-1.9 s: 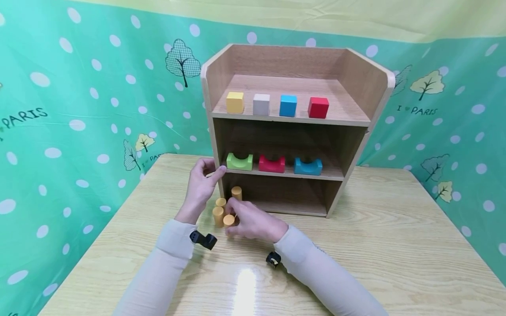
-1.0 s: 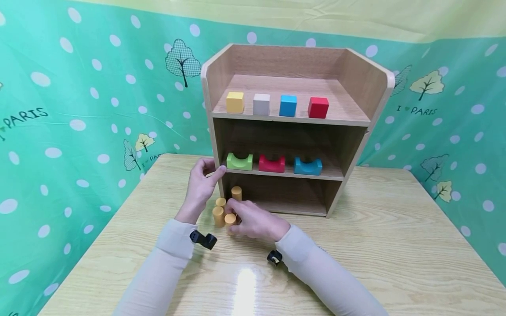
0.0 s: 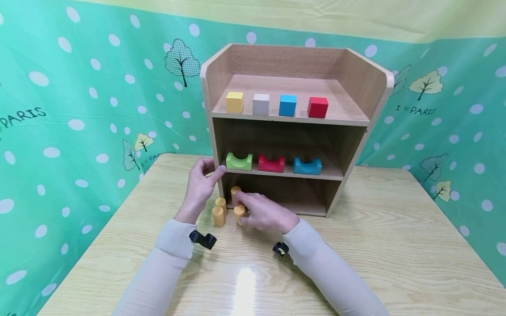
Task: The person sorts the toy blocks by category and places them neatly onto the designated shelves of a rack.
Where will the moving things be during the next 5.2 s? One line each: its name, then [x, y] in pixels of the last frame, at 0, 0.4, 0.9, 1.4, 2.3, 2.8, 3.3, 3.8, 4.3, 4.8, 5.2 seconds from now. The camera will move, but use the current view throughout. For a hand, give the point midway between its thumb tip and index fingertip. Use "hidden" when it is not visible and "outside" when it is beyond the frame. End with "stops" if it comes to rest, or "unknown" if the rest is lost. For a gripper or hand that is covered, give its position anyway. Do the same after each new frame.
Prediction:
orange wooden cylinder block: [240, 215] [246, 209] [252, 201] [256, 196] stops
right hand: [234, 215] [239, 209] [245, 200] [250, 195] [250, 194] [253, 195] [254, 198] [243, 205] [230, 211] [218, 216] [214, 217]

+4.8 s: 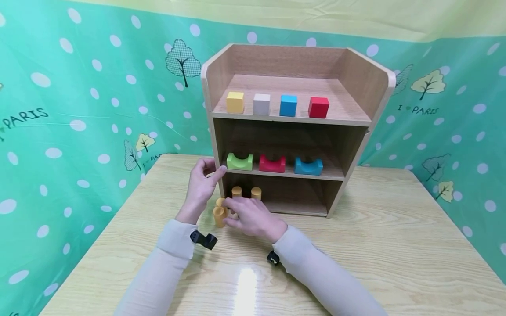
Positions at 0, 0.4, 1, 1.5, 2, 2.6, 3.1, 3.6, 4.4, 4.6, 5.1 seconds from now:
orange wooden cylinder block: [219, 217] [219, 217] [220, 217] [223, 218] [224, 219] [229, 217] [237, 215] [248, 212] [262, 203] [264, 201] [269, 199]
right hand: [219, 217] [215, 218] [215, 218] [217, 220] [217, 220] [222, 217] [230, 215] [242, 212] [256, 203] [259, 201] [263, 198]

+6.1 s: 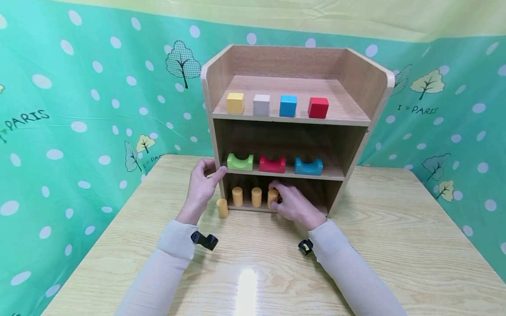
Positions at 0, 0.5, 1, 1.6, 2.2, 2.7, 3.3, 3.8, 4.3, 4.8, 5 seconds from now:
right hand: [268, 197] [267, 196] [271, 198] [271, 202] [255, 208] [238, 210] [223, 210] [219, 211] stops

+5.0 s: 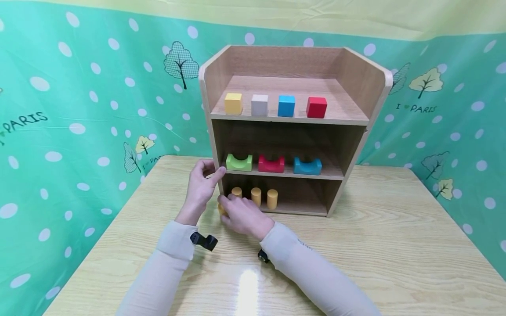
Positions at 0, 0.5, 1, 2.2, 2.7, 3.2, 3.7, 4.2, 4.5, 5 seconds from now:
orange wooden cylinder block: [221, 209] [223, 210] [223, 211] [233, 211] [246, 208] [258, 206] [270, 200] [278, 196] [282, 196] [286, 198]
right hand: [218, 212] [219, 213] [219, 213] [227, 211] [241, 208] [254, 207] [265, 201] [273, 197] [277, 196] [281, 198]

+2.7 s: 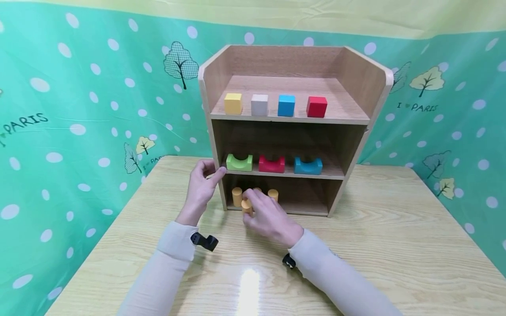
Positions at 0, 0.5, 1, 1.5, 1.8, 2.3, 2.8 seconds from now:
orange wooden cylinder block: [247, 208] [259, 206] [270, 200] [278, 196] [282, 196] [286, 198] [289, 200]
right hand: [241, 208] [254, 207] [266, 201] [274, 197] [278, 196] [282, 198] [284, 199]

